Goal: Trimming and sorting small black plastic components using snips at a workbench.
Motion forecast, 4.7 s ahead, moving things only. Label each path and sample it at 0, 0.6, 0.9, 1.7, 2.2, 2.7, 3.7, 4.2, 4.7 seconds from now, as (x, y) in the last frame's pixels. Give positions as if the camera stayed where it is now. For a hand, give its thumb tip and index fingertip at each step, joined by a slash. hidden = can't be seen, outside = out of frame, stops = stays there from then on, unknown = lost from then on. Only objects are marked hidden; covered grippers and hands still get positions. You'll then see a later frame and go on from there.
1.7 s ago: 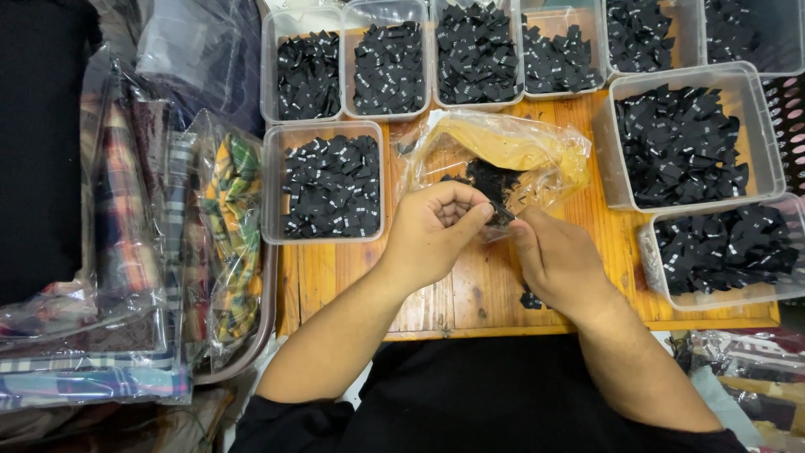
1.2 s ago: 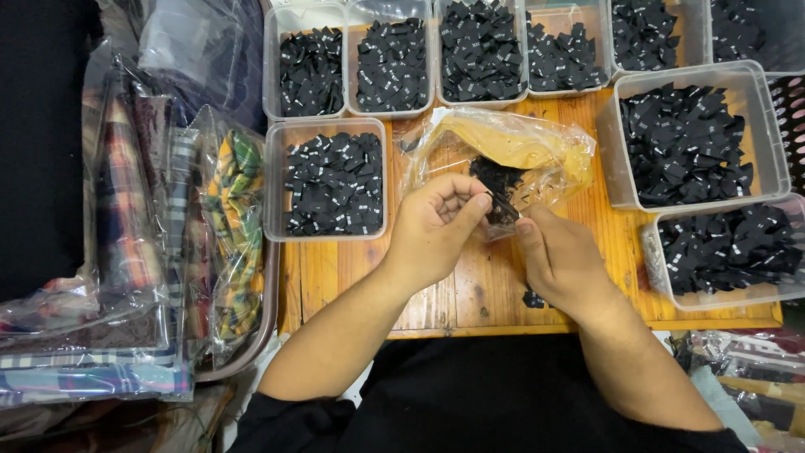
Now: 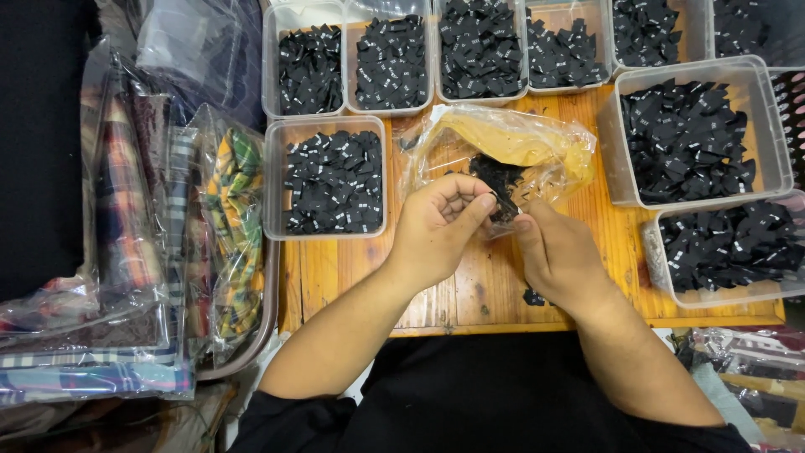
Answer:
left hand: (488, 197)/(493, 195) (494, 203)/(496, 201) (492, 204)/(495, 200) (490, 202)/(492, 185) (490, 201)/(486, 189) (488, 197)/(486, 185) (495, 201)/(481, 168) stops
right hand: (524, 215)/(521, 236) (521, 217)/(517, 235) (519, 217)/(518, 235) (548, 208)/(531, 242) (550, 208)/(529, 242) (549, 209)/(526, 242) (519, 214)/(505, 231) (520, 216)/(507, 232) (520, 218)/(511, 237)

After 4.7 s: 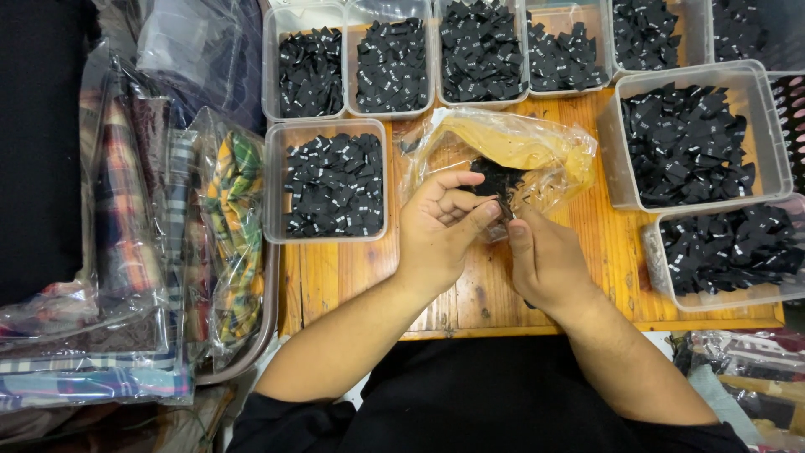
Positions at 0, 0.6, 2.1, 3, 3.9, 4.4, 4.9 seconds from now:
pink-handled thread snips: (511, 216) (514, 218) (526, 212) (524, 213) (540, 216) (577, 234) (586, 231)
small black label: (499, 199) (502, 199) (498, 193) (499, 195) (456, 166) (452, 173) (327, 174)
left hand: (496, 206)/(480, 177) (496, 205)/(482, 178) (493, 200)/(482, 178) (493, 199)/(481, 178) (446, 175)/(445, 151) (441, 179)/(443, 164) (328, 182)/(331, 170)
right hand: (520, 222)/(512, 241) (535, 218)/(516, 250) (539, 215)/(525, 242) (534, 215)/(520, 237) (542, 226)/(530, 185) (545, 229)/(553, 182) (554, 229)/(566, 182)

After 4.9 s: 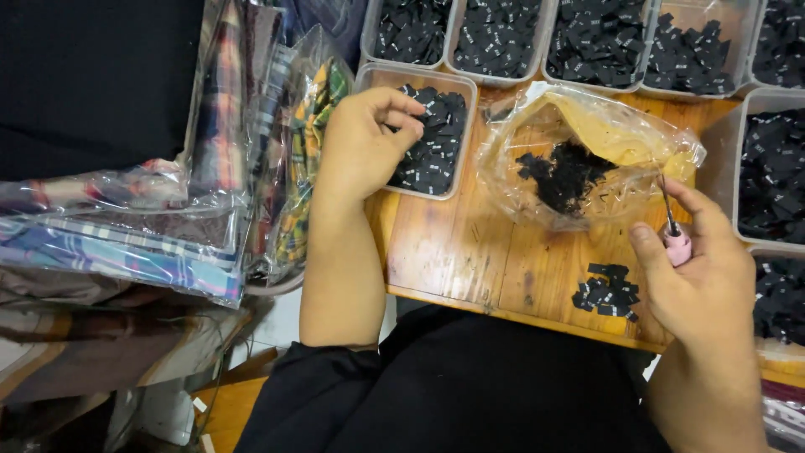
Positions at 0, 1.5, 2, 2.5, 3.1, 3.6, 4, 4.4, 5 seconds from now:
pink-handled thread snips: (675, 239) (653, 265) (681, 227) (674, 227) (681, 230) (679, 223) (688, 218) (682, 218) (661, 217)
small black label: hidden (613, 259) (630, 198) (611, 187) (619, 199) (621, 205) (630, 197) (626, 199) (623, 204)
left hand: (417, 126)/(424, 115) (482, 123)/(486, 116) (631, 206)/(634, 186) (609, 186)/(610, 173) (614, 199)/(620, 188) (610, 205)/(621, 181) (611, 207)/(618, 180) (610, 201)/(614, 194) (622, 230)/(620, 206)
right hand: (640, 229)/(667, 184) (625, 266)/(627, 259) (636, 206)/(639, 199) (627, 214)/(628, 203) (632, 215)/(633, 205) (634, 208)/(633, 203) (648, 200)/(649, 197) (641, 203)/(641, 200) (631, 203)/(625, 203)

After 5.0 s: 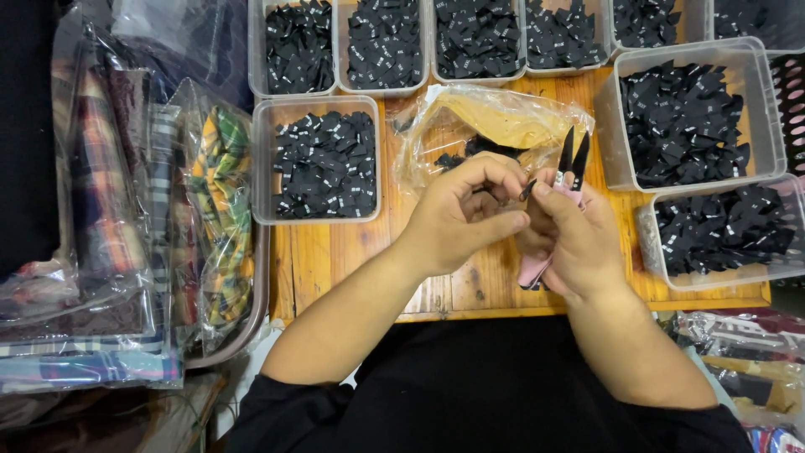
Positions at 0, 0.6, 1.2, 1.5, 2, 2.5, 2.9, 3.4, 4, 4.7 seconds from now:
pink-handled thread snips: (565, 194) (553, 194) (552, 207) (526, 198) (520, 195) (520, 195) (517, 196) (519, 202) (528, 206) (526, 206)
small black label: (527, 190) (513, 192) (494, 165) (491, 164) (493, 168) (495, 167) (494, 167) (487, 171) (500, 182) (504, 190)
left hand: (530, 217)/(523, 194) (523, 197)/(525, 174) (484, 167)/(487, 153) (484, 164)/(491, 149) (486, 168)/(490, 154) (488, 170)/(493, 158) (488, 169)/(492, 157) (478, 166)/(486, 161) (493, 178)/(495, 183) (495, 183)/(496, 191)
right hand: (536, 186)/(531, 187) (532, 194)/(540, 230) (568, 184)/(523, 188) (527, 204)/(504, 209) (521, 201)/(497, 211) (525, 202)/(502, 219) (523, 201)/(501, 223) (527, 204)/(507, 224) (523, 213)/(522, 218) (526, 211)/(519, 222)

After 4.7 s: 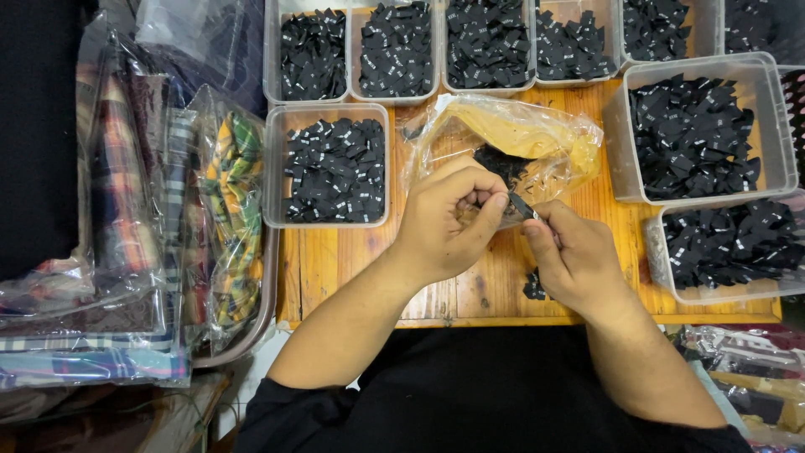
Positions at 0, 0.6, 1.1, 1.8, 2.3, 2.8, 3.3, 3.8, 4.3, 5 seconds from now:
pink-handled thread snips: (533, 215) (530, 215) (515, 213) (566, 206) (576, 212) (559, 214) (552, 215) (569, 241) (606, 245) (606, 255)
small black label: (512, 199) (512, 197) (499, 196) (488, 177) (451, 182) (438, 168) (430, 161) (338, 151) hidden hidden
left hand: (504, 192)/(505, 200) (503, 192)/(504, 200) (491, 192)/(494, 200) (478, 183)/(488, 172) (431, 177)/(447, 182) (437, 177)/(435, 170) (432, 176)/(414, 145) (341, 163)/(323, 139) (337, 176)/(335, 143) (523, 291)/(528, 270)
right hand: (533, 219)/(526, 230) (531, 220)/(525, 231) (528, 214)/(515, 241) (575, 198)/(549, 222) (583, 205)/(561, 231) (568, 212)/(544, 236) (561, 217)/(538, 240) (572, 246)/(546, 261) (575, 242)/(570, 236) (582, 246)/(562, 242)

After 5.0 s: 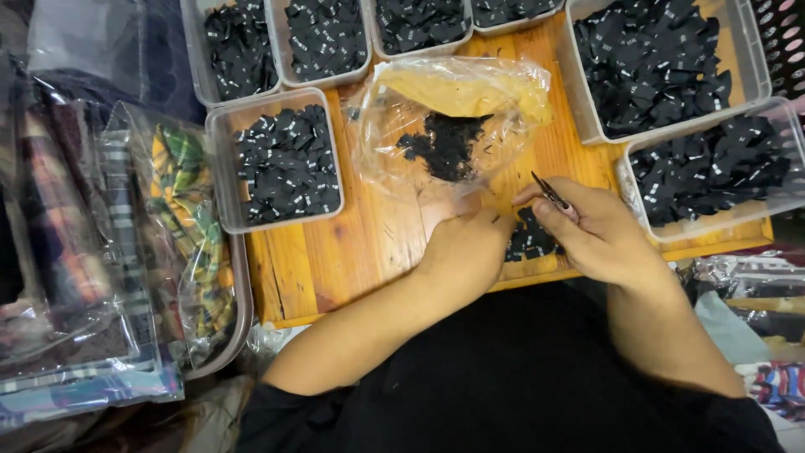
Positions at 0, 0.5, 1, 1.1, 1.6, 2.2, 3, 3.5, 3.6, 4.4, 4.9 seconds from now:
pink-handled thread snips: (563, 208) (567, 209) (552, 205) (545, 207) (546, 182) (541, 165) (485, 179) (477, 185) (477, 185) (467, 180) (465, 179)
small black label: (525, 214) (526, 214) (492, 199) (486, 197) (467, 174) (472, 168) (450, 159) (449, 167) stops
left hand: (498, 256)/(500, 234) (504, 227)/(500, 225) (469, 191)/(479, 177) (472, 191)/(482, 175) (458, 175)/(452, 156) (458, 189)/(450, 154) (443, 168)/(446, 157) (444, 168)/(445, 161) stops
right hand: (538, 202)/(519, 201) (532, 219)/(528, 199) (500, 199)/(499, 191) (486, 195)/(485, 190) (506, 186)/(497, 171) (497, 168)/(494, 161) (499, 170)/(473, 204) (488, 179)/(482, 215) (487, 179)/(481, 215) (467, 172)/(466, 205) (468, 177)/(469, 210)

